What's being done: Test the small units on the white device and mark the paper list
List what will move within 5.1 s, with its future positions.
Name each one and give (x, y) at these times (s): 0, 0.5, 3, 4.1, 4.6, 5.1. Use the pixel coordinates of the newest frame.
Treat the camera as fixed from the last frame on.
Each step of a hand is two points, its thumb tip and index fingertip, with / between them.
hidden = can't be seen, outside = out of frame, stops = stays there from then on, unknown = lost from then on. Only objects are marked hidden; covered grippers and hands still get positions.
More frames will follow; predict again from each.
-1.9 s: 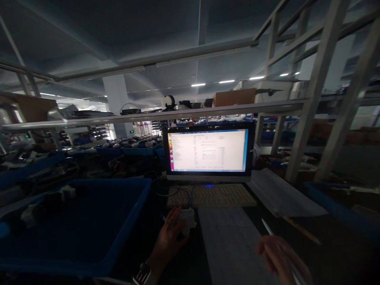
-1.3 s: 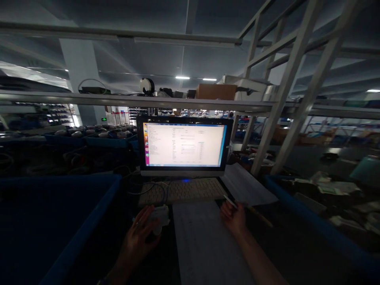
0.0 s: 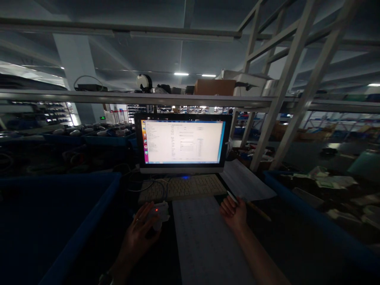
white pen: (233, 197) (234, 198) (224, 190) (229, 191) (227, 189) hidden
blue cable with plug: (152, 181) (152, 181) (152, 181) (152, 181) (152, 181) (130, 179)
left hand: (156, 225)/(159, 217) (156, 225)/(159, 217) (155, 225)/(157, 216) (155, 226)/(159, 214) (134, 210)/(126, 215) (137, 220)/(136, 214)
right hand: (233, 195)/(235, 207) (233, 195)/(236, 208) (230, 192)/(228, 192) (239, 189)/(226, 186) (238, 189)/(225, 187) unknown

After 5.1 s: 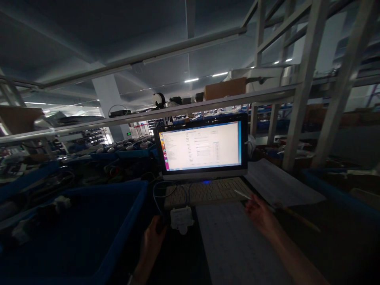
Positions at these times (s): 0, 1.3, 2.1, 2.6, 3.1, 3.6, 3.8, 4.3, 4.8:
white pen: hidden (342, 219) (346, 227) (346, 226) (345, 226) (345, 227) (345, 226) (346, 226) hidden
blue cable with plug: (156, 186) (176, 179) (180, 179) stops
left hand: (165, 224)/(164, 219) (173, 219)/(172, 212) stops

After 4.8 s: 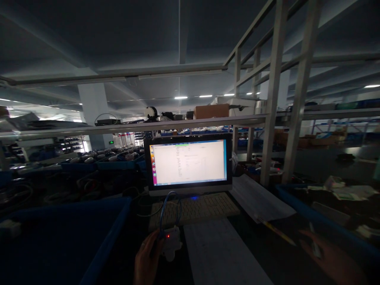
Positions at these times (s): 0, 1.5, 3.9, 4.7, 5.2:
blue cable with plug: (168, 195) (169, 195) (169, 195) (169, 195) (126, 201)
left hand: (161, 242)/(161, 232) (162, 242)/(160, 232) (161, 242)/(160, 232) (161, 243)/(160, 233) (145, 234)/(139, 230)

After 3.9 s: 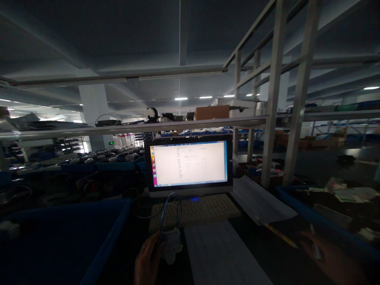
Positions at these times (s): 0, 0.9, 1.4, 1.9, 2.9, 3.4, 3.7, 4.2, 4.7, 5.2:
white pen: (315, 242) (315, 242) (322, 241) (263, 218) (252, 211) (247, 208) (251, 211) (257, 209) (248, 211) (257, 216)
blue cable with plug: (169, 196) (169, 196) (126, 203) (128, 204) stops
left hand: (161, 245)/(161, 234) (161, 245)/(160, 235) (145, 236)/(139, 232) (147, 236)/(141, 233) stops
right hand: (303, 242)/(298, 236) (302, 244)/(299, 237) (304, 240)/(303, 230) (258, 211)/(255, 211) (277, 215)/(255, 208) (277, 215)/(255, 208) (275, 214)/(254, 208) (273, 214)/(254, 209) (272, 215)/(253, 209) (269, 214)/(251, 209)

